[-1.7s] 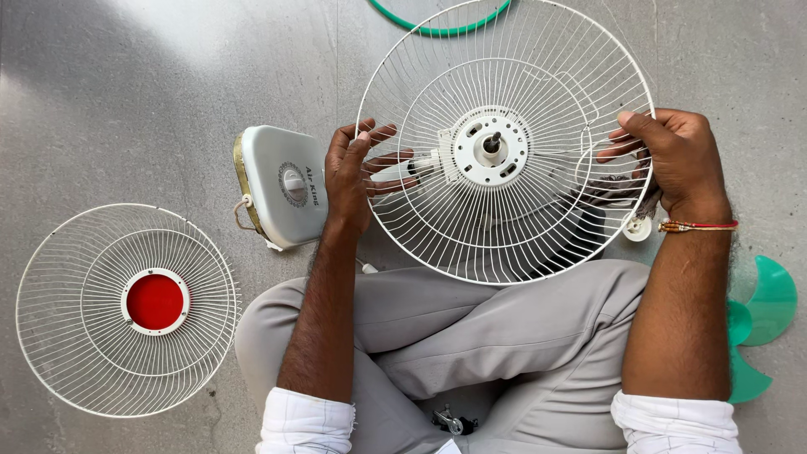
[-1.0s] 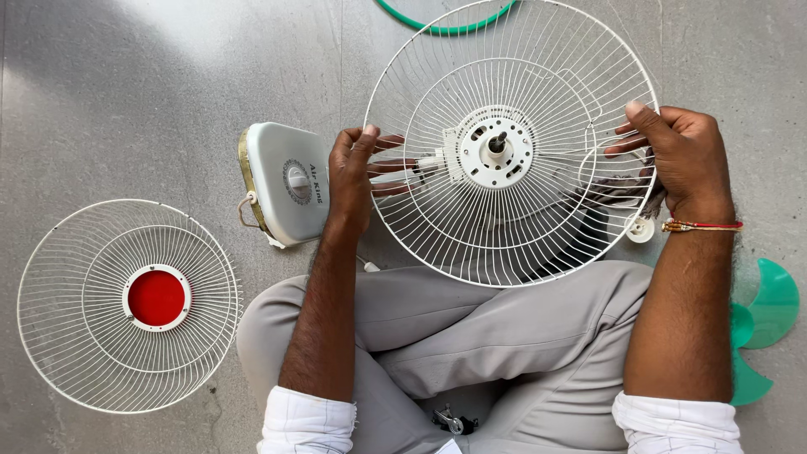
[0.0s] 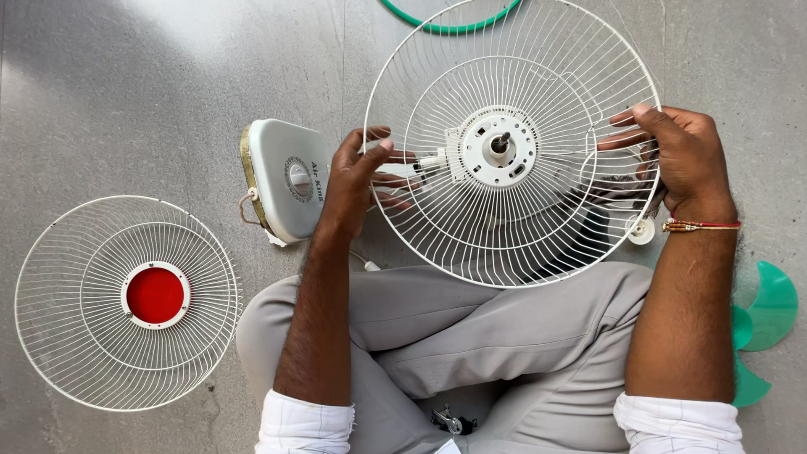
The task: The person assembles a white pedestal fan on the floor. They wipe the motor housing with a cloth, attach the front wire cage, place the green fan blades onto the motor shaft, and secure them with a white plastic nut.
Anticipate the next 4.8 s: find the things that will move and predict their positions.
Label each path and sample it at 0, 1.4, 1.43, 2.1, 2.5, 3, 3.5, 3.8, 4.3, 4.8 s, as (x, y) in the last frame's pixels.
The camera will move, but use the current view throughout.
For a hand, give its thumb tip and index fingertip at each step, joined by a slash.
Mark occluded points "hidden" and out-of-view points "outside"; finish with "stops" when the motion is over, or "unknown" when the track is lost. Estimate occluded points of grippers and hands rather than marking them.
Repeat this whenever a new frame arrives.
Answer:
white ridged plastic lock nut: hidden hidden hidden hidden hidden hidden hidden (276, 234) (254, 230) (231, 227)
dark grey-brown cloth: (633, 184) (648, 169) (649, 170) (634, 180) (633, 186) (629, 185) (623, 183) (602, 189) (603, 187) (655, 168)
left hand: (385, 143)/(385, 132) (383, 163)/(371, 95) (382, 160)/(369, 96) (385, 180)/(373, 101) (385, 177)/(375, 110) (385, 170)/(386, 138) (328, 158)/(350, 161) (187, 181)/(218, 179) (295, 211)/(268, 195) (208, 259)/(213, 203)
right hand: (637, 108)/(618, 124) (647, 114)/(615, 112) (648, 115)/(615, 110) (650, 103)/(618, 113) (638, 113)/(617, 118) (632, 99)/(615, 123) (637, 128)/(627, 138) (592, 154)/(604, 156) (605, 141)/(619, 142) (737, 76)/(727, 99)

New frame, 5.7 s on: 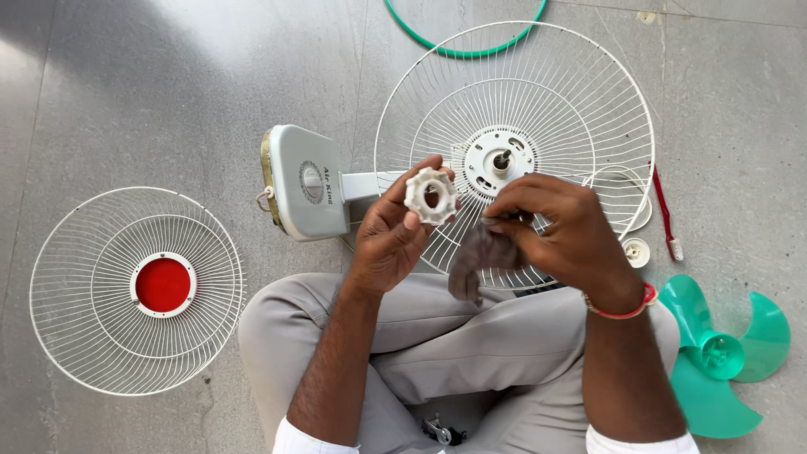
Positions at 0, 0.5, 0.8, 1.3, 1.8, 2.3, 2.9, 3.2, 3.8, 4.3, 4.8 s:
white ridged plastic lock nut: (431, 195) (445, 218) (514, 166) stops
dark grey-brown cloth: (483, 256) (432, 260) (416, 253) (395, 287) (396, 235) (391, 213) stops
left hand: (414, 216)/(438, 165) (458, 236)/(450, 207) (426, 218)/(423, 215) (429, 273)/(399, 279) (399, 194)/(382, 183) (413, 197)/(381, 155) stops
right hand: (499, 226)/(492, 212) (459, 274)/(444, 213) (492, 202)/(518, 174) (492, 191)/(511, 136) (506, 201)/(504, 148) (518, 189)/(498, 147) (509, 193)/(507, 147) (518, 186)/(501, 147) (519, 191)/(516, 146) (505, 196)/(533, 146) (506, 196)/(502, 125)

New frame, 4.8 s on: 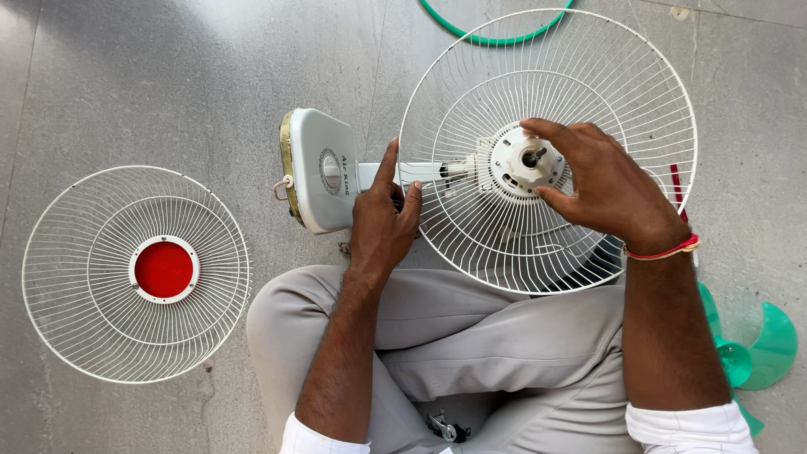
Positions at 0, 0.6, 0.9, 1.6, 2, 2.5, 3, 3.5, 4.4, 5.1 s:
white rear wire fan guard: (546, 153) (547, 157) (545, 151) (528, 159) stops
dark grey-brown cloth: (397, 198) (395, 198) (404, 220) (336, 262) stops
left hand: (419, 185)/(389, 141) (416, 177)/(389, 141) (386, 164)/(395, 148) (409, 183)/(408, 159) (407, 184)/(401, 160) (406, 186)/(398, 160) stops
right hand: (526, 194)/(529, 118) (540, 186)/(572, 120) (538, 185)/(521, 138) (523, 194)/(515, 141) (514, 196)/(535, 147) (521, 204)/(546, 159) (515, 180)/(557, 169) (509, 193)/(553, 168) (527, 193)/(534, 147) (515, 194)/(549, 155)

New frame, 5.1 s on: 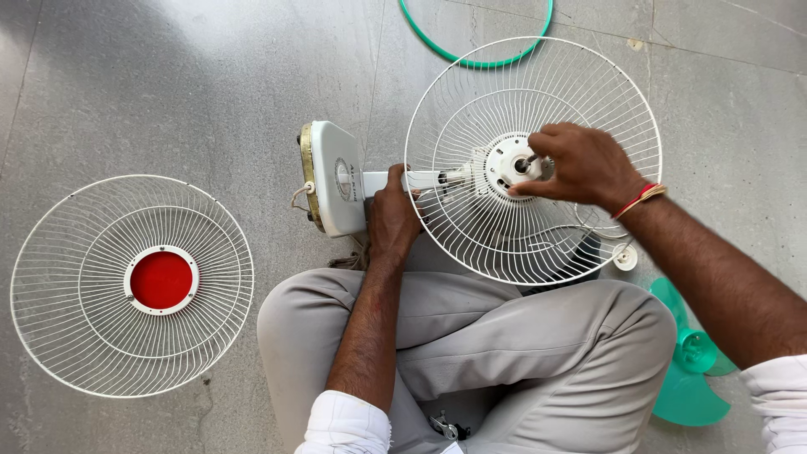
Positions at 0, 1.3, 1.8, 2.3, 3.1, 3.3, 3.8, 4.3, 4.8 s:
right hand: (514, 199)/(542, 165) (508, 200)/(544, 171) (524, 200)/(539, 155) (529, 203)/(526, 148) (536, 199)/(523, 150) (519, 182)/(532, 156) (530, 206)/(515, 156) (508, 199)/(544, 162) (537, 197)/(529, 153)

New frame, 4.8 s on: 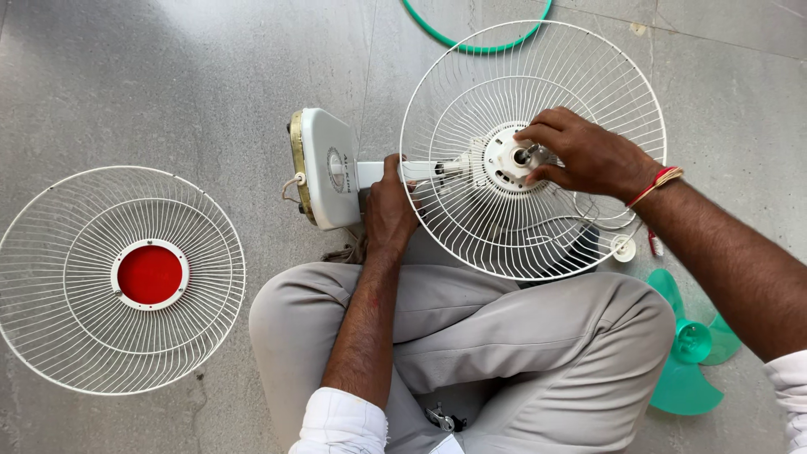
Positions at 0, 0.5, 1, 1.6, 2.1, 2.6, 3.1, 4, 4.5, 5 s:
right hand: (530, 183)/(521, 138) (523, 194)/(514, 134) (495, 168)/(542, 149) (499, 184)/(529, 140) (534, 181)/(508, 137) (511, 193)/(541, 147) (498, 182)/(527, 138) (509, 182)/(521, 135) (514, 190)/(512, 133) (497, 177)/(522, 133)

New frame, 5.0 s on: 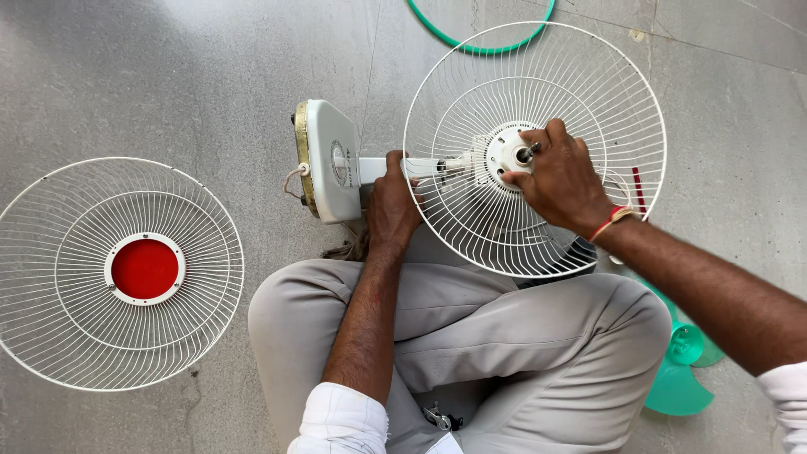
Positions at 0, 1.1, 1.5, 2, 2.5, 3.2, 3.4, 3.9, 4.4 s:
white rear wire fan guard: (535, 149) (535, 149) (543, 137) (543, 144) (598, 163) (233, 104) (280, 108) (288, 106) (330, 116)
white fan body with motor and base: (426, 166) (419, 162) (424, 152) (434, 165) (447, 162) (422, 114) (431, 127) (427, 139) (448, 136)
white ridged plastic lock nut: (522, 156) (560, 154) (560, 154) (560, 154) (560, 154) hidden hidden hidden hidden
dark grey-brown cloth: (347, 248) (448, 261) (449, 263) (436, 260) (434, 255) (432, 249) (435, 252) (494, 215) (593, 113)
left hand: (416, 186)/(404, 155) (449, 224)/(447, 216) (426, 174)/(397, 149) (423, 161)/(418, 170) (460, 167)/(451, 161) (443, 146)/(430, 133) (443, 147)/(429, 131) (445, 153)/(427, 130) (445, 154)/(425, 124)
right hand: (500, 179)/(525, 137) (474, 261)/(465, 245) (475, 271)/(463, 257) (468, 259)/(457, 244) (490, 256)/(479, 238) (474, 259)/(461, 246) (475, 256)/(463, 248) (513, 218)/(519, 203) (632, 125)/(599, 63)

